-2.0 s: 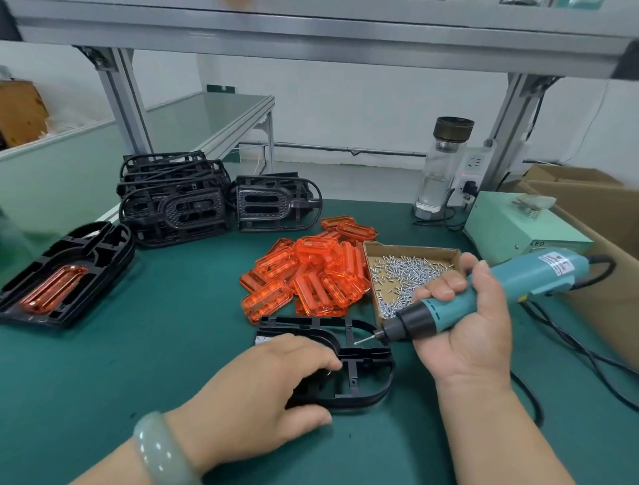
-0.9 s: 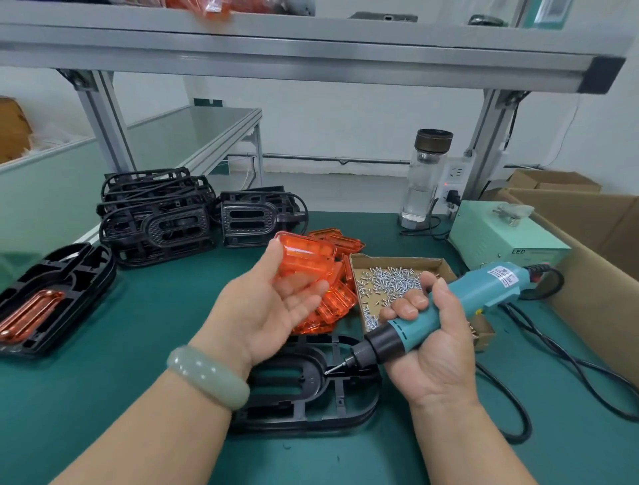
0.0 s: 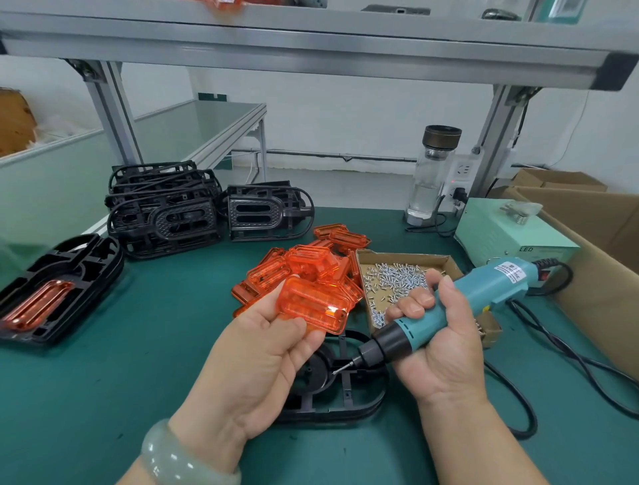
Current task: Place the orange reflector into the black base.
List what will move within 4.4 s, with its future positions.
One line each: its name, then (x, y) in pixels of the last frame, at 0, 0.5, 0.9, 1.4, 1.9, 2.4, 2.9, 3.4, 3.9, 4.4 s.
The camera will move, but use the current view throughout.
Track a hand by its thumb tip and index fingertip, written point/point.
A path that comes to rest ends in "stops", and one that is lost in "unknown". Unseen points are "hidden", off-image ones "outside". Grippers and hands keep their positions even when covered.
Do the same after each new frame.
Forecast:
teal electric screwdriver: (450, 305) (451, 306) (451, 306) (454, 306) (456, 306) (457, 307) (466, 307) (460, 306) stops
black plastic base: (310, 378) (310, 378) (310, 378) (310, 378) (310, 378) (313, 380) (328, 382) stops
orange reflector: (313, 305) (315, 303) (319, 313) (299, 324) (287, 371) (286, 374) (300, 379) (312, 379) stops
left hand: (308, 318)/(315, 280) (305, 314)/(313, 294) (312, 319)/(314, 289) (288, 307)/(310, 288) (298, 341)/(310, 340) (284, 365)/(294, 356) (296, 368)/(308, 361) (394, 294)/(407, 298) (389, 305)/(394, 314) (372, 264)/(373, 262)
right hand: (437, 278)/(431, 272) (437, 278)/(431, 272) (438, 278)/(433, 273) (442, 277)/(434, 274) (444, 274)/(435, 272) (446, 276)/(438, 275) (453, 275)/(444, 274) (446, 274)/(439, 273) (451, 274)/(443, 272) (446, 275)/(438, 272)

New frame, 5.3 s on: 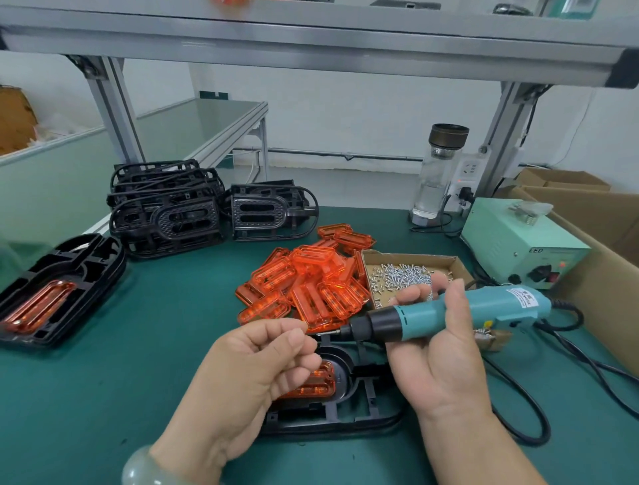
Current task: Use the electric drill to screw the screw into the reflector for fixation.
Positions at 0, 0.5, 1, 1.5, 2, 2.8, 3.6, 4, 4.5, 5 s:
teal electric screwdriver: (449, 314) (451, 316) (453, 315) (459, 311) (460, 312) (460, 312) (477, 303) (473, 297) (461, 291) (397, 254)
black plastic base: (332, 390) (332, 390) (332, 390) (332, 390) (332, 390) (332, 390) (345, 396) stops
orange reflector: (312, 382) (312, 382) (312, 382) (312, 382) (312, 382) (312, 382) (324, 391) (328, 396) stops
small silver screw: (310, 335) (318, 342) (322, 342) (325, 346) (325, 341) (324, 343) (351, 371) (354, 373) (352, 380) (348, 384)
left hand: (300, 338)/(309, 334) (313, 351)/(322, 347) (322, 347)/(324, 350) (314, 340)/(326, 351) (319, 337)/(325, 358) (315, 346)/(325, 339) (324, 378)/(338, 372) (324, 379)/(336, 372) stops
right hand: (456, 277)/(441, 270) (449, 278)/(440, 273) (445, 279)/(439, 272) (439, 278)/(441, 266) (439, 279)/(444, 267) (443, 279)/(444, 269) (456, 269)/(452, 273) (440, 268)/(442, 268) (422, 274)/(422, 267) (344, 273)/(348, 258)

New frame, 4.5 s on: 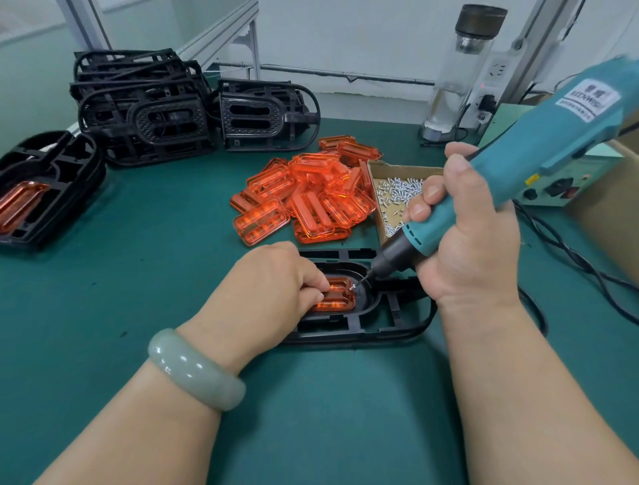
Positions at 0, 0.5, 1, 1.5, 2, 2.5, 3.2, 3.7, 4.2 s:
teal electric screwdriver: (489, 180) (423, 127) (435, 116) (442, 129) (466, 113) (527, 182) (516, 177) (517, 177) (511, 187)
orange reflector: (332, 294) (333, 296) (332, 296) (334, 296) (336, 296) (345, 285) stops
left hand: (324, 285)/(337, 279) (324, 286)/(337, 280) (325, 287)/(338, 280) (326, 283)/(340, 277) (325, 284)/(339, 277) (331, 248)/(333, 263) (400, 217)/(399, 219) (408, 165)/(413, 166) (302, 227)/(315, 213)
right hand: (445, 162)/(445, 155) (356, 154)/(362, 136) (359, 160)/(366, 143) (360, 174)/(371, 155) (380, 145)/(388, 123) (480, 162)/(488, 159) (466, 165)/(470, 154) (468, 164)/(477, 154) (459, 170)/(464, 159)

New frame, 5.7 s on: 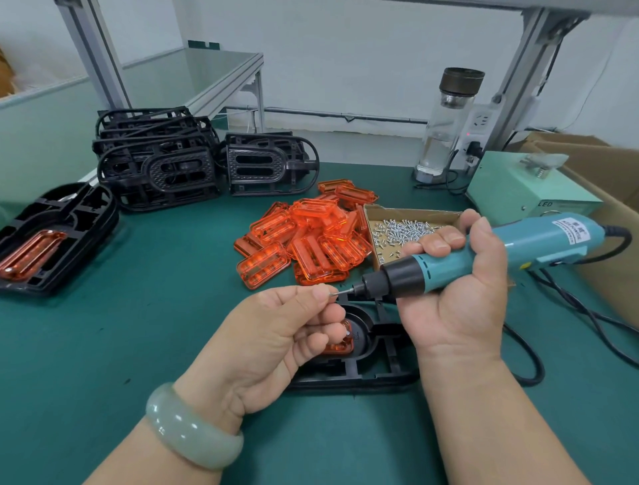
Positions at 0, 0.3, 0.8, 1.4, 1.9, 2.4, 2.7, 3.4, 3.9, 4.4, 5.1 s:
teal electric screwdriver: (477, 256) (480, 256) (482, 254) (484, 253) (494, 255) (477, 247) (461, 239) (474, 240) (474, 238) (464, 232) (441, 219)
black plastic base: (347, 348) (347, 348) (347, 348) (347, 348) (349, 343) (370, 349) (377, 352) stops
orange reflector: (336, 342) (336, 342) (336, 342) (336, 342) (319, 337) (342, 343) (353, 345) stops
small silver screw: (335, 294) (336, 293) (335, 290) (339, 292) (338, 294) (330, 315) (332, 333) (330, 322) (334, 319) (333, 331) (328, 339)
left hand: (331, 292)/(343, 301) (330, 294)/(343, 303) (332, 290)/(340, 305) (334, 288)/(347, 287) (292, 323)/(294, 315) (322, 354)/(325, 318) (338, 357)/(334, 316) (335, 337)/(329, 311) (334, 325)/(335, 321) (331, 355)/(332, 317) (331, 355)/(332, 319)
right hand: (469, 217)/(468, 217) (472, 219)/(471, 219) (471, 219)/(474, 214) (469, 217)/(473, 214) (476, 218)/(481, 219) (442, 219)/(451, 216) (415, 225)/(423, 218) (432, 219)/(440, 210) (429, 218)/(434, 205) (411, 220)/(418, 207) (378, 226)/(384, 208)

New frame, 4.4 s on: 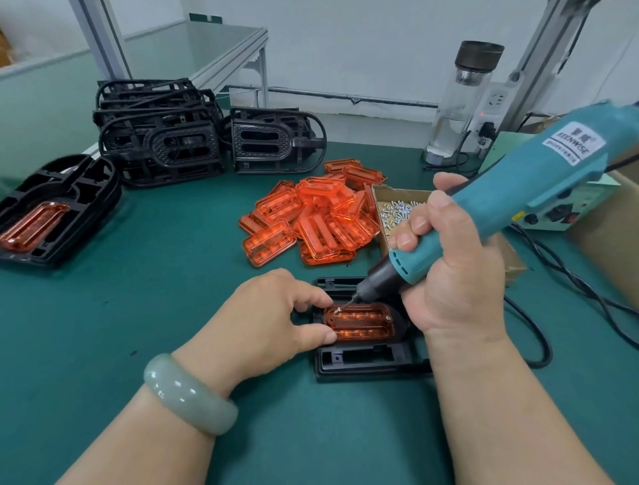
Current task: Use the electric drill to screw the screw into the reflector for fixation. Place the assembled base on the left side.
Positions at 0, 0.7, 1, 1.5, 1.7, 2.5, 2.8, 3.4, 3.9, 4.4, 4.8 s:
teal electric screwdriver: (481, 208) (459, 194) (419, 172) (417, 172) (412, 181) (440, 186) (446, 184) (499, 196) (518, 221) (530, 222) (520, 224)
black plastic base: (384, 331) (383, 331) (384, 332) (383, 330) (384, 332) (384, 332) (386, 331) (388, 331) (386, 329) (345, 296) (193, 218)
orange reflector: (359, 322) (360, 323) (359, 324) (358, 324) (358, 324) (359, 323) (360, 324) (360, 323) (362, 323) (325, 298) (180, 231)
left hand: (337, 332)/(339, 296) (337, 333)/(338, 298) (348, 334)/(351, 301) (349, 331)/(351, 300) (349, 332)/(347, 304) (348, 331)/(345, 296) (348, 329)/(345, 294) (344, 329)/(345, 296) (399, 364)/(389, 264) (351, 339)/(353, 243) (219, 242)/(175, 180)
right hand: (425, 196)/(433, 182) (391, 201)/(398, 181) (344, 189)/(346, 168) (342, 204)/(357, 189) (331, 218)/(352, 200) (357, 209)/(367, 178) (369, 211)/(371, 179) (462, 179)/(444, 159) (509, 181)/(508, 186) (520, 178)/(519, 192) (513, 183)/(508, 189)

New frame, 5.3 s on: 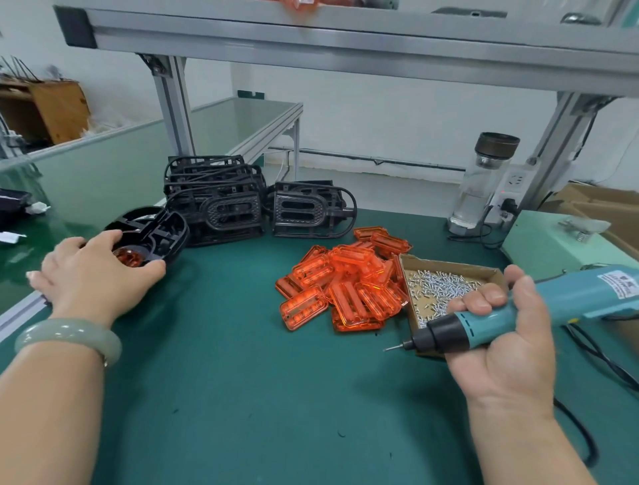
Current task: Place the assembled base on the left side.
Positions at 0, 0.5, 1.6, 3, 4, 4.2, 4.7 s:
teal electric screwdriver: (527, 311) (518, 311) (500, 307) (557, 319) (554, 320) (551, 319) (543, 319)
black plastic base: (135, 245) (123, 246) (111, 254) stops
orange reflector: (125, 259) hidden (98, 272) stops
black plastic base: (313, 210) (313, 210) (315, 209) (333, 287) (361, 380) (361, 380) (355, 382)
left hand: (166, 263)/(122, 235) (161, 262)/(129, 241) (302, 217)/(299, 174) (303, 307)/(317, 302) (352, 442)/(361, 414) (362, 430)/(361, 401) (302, 308)/(294, 285)
right hand: (515, 274)/(512, 273) (508, 277)/(503, 272) (495, 281)/(486, 270) (557, 278)/(551, 282) (561, 282)/(549, 283) (558, 281)/(545, 282) (550, 282)/(536, 281)

